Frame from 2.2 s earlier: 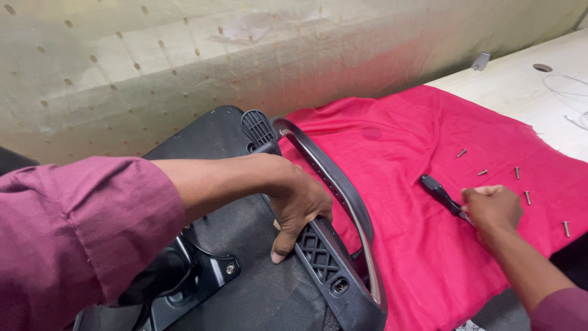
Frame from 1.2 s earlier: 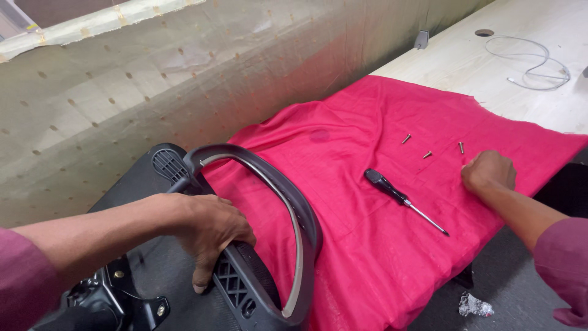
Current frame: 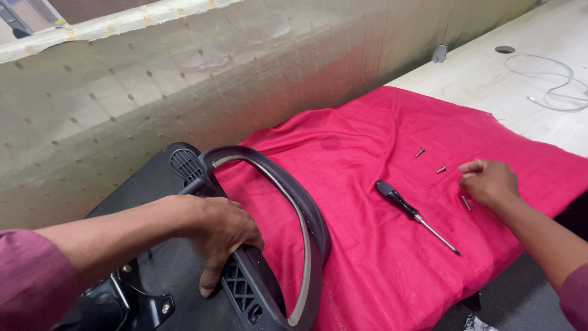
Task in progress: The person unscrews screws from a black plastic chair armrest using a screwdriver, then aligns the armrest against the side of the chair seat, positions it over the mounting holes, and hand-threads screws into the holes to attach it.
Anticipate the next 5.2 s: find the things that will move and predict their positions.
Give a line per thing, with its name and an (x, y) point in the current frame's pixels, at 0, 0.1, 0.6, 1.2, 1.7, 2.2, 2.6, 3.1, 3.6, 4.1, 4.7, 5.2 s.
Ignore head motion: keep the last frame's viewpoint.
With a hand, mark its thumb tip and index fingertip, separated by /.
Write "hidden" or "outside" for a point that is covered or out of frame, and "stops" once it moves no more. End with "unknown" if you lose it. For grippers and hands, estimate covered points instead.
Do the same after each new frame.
bunch of silver screws: (469, 179) (474, 172) (451, 178) (450, 191) (447, 193) (452, 188) (440, 178) (444, 156) (443, 152) (441, 149) (472, 193) (465, 204)
left hand: (198, 291)/(237, 267) (195, 291)/(236, 268) (196, 290)/(235, 262) (196, 293)/(232, 268) (193, 293)/(231, 267) (193, 293)/(231, 267) (193, 293)/(232, 266) (193, 292)/(231, 268) (186, 298)/(230, 275) (189, 293)/(229, 270) (189, 293)/(229, 272) (189, 295)/(228, 275)
right hand: (465, 179)/(466, 173) (467, 171)/(474, 166) (452, 187)/(446, 170) (449, 203)/(445, 187) (449, 199)/(456, 196) (454, 184)/(457, 186) (440, 180)/(451, 184) (438, 145)/(424, 150) (415, 155)/(421, 156) (442, 137)/(439, 143) (452, 208)/(468, 205) (447, 196)/(465, 200)

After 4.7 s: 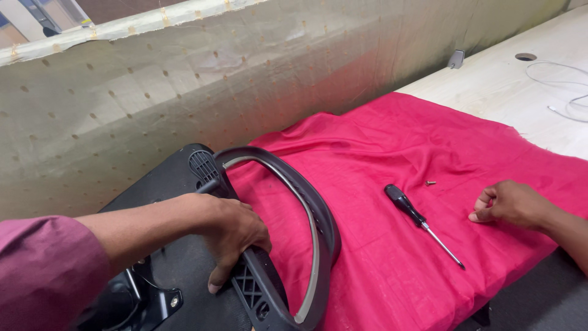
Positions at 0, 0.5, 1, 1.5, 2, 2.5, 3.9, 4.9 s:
black plastic chair armrest: (271, 235) (270, 240) (271, 243) (272, 247) (262, 248) (270, 247) (268, 256) (263, 267)
bunch of silver screws: (490, 202) (481, 214) (443, 214) (390, 214) (314, 255) hidden (134, 290) (134, 290)
left hand: (204, 288)/(243, 269) (204, 290)/(241, 272) (205, 289)/(241, 270) (207, 291)/(239, 274) (208, 290)/(239, 276) (261, 298)/(267, 250) (265, 296)/(265, 259) outside/(296, 281)
right hand: (468, 217)/(485, 214) (463, 204)/(482, 210) (471, 198)/(493, 209) (383, 191)/(387, 203) (300, 232)/(312, 244) (175, 286)/(175, 270) outside outside/(272, 318)

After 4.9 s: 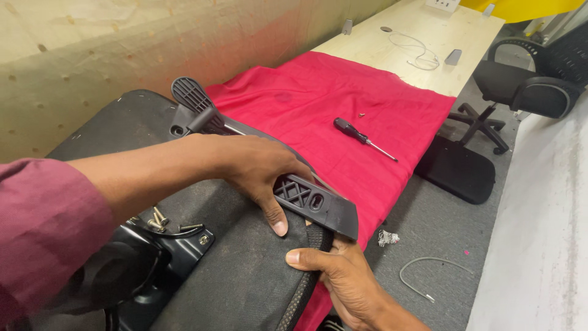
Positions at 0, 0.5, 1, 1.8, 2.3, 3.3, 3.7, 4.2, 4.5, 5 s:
black plastic chair armrest: (280, 175) (273, 181) (267, 185) (258, 180) (256, 178) (262, 178) (258, 181) (250, 178) (250, 183) (256, 182)
silver screw: (190, 227) (190, 227) (190, 227) (190, 227) (190, 227) (190, 227) (220, 217) (259, 205) (282, 198) (307, 214)
left hand: (271, 234)/(305, 186) (258, 211)/(319, 187) (255, 216)/(313, 188) (261, 223)/(279, 205) (260, 217)/(279, 203) (283, 207)/(280, 196) (282, 209)/(277, 188) (275, 204)/(272, 192) (272, 207)/(278, 197) (278, 215)/(272, 199)
right hand: (291, 257)/(295, 218) (297, 253)/(291, 230) (298, 258)/(291, 238) (308, 256)/(293, 242) (314, 265)/(326, 203) (319, 236)/(338, 198) (197, 242)/(179, 234) (191, 238)/(183, 231) (285, 208)/(275, 196) (317, 216)/(307, 204)

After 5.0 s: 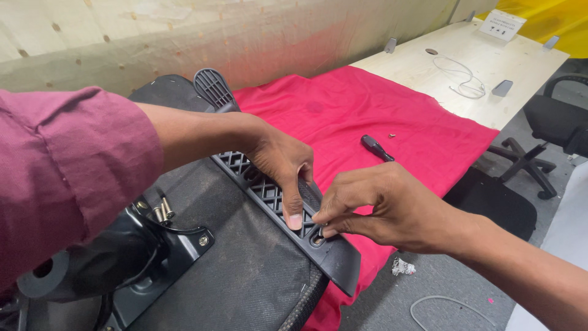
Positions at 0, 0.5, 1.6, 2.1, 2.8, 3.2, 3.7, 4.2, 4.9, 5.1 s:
left hand: (290, 227)/(286, 209) (291, 226)/(289, 211) (289, 224)/(284, 208) (287, 219)/(283, 206) (293, 224)/(282, 211) (297, 221)/(285, 208) stops
right hand: (331, 237)/(322, 222) (338, 250)/(323, 237) (319, 251)/(325, 233) (318, 252)/(316, 234) (319, 253)/(323, 239) (312, 248)/(323, 231) (327, 253)/(308, 226) (310, 253)/(335, 231) (323, 264)/(342, 232) (326, 255)/(334, 237)

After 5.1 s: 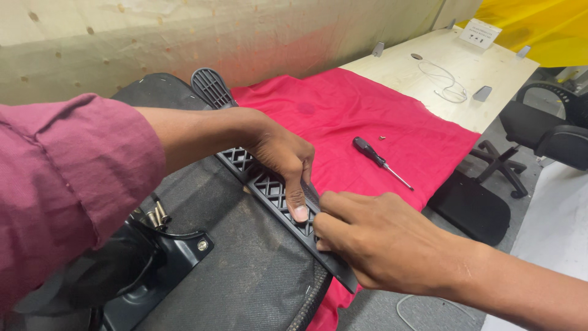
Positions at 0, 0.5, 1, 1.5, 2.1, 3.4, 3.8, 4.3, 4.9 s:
right hand: (323, 253)/(331, 235) (312, 252)/(328, 231) (296, 252)/(314, 222) (308, 247)/(319, 225) (305, 249)/(316, 227) (316, 249)/(314, 226) (328, 251)/(312, 227) (319, 260)/(320, 235) (321, 255)/(318, 234)

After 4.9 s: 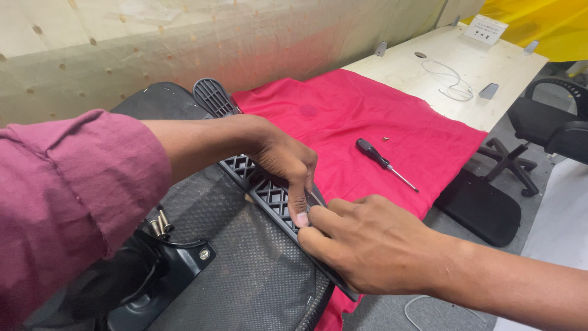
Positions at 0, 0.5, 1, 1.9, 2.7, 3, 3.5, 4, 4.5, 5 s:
black plastic chair armrest: (275, 192) (276, 195) (282, 211) (262, 196) (258, 200) (260, 197) (260, 194) stops
silver screw: hidden hidden hidden (150, 231) (150, 231) (150, 231) hidden hidden hidden (196, 236)
left hand: (299, 227)/(288, 216) (288, 224)/(288, 209) (279, 171)/(263, 138) (249, 206)/(240, 206) (250, 201)/(239, 207) (257, 200)/(239, 205) (173, 237)/(165, 230) (180, 233)/(175, 230) (197, 242)/(192, 219) (198, 233)/(198, 230)
right hand: (326, 261)/(322, 240) (291, 236)/(280, 206) (278, 230)/(276, 227) (269, 199)/(268, 220) (271, 192)/(267, 210) (270, 197)/(263, 215) (265, 198)/(266, 217) stops

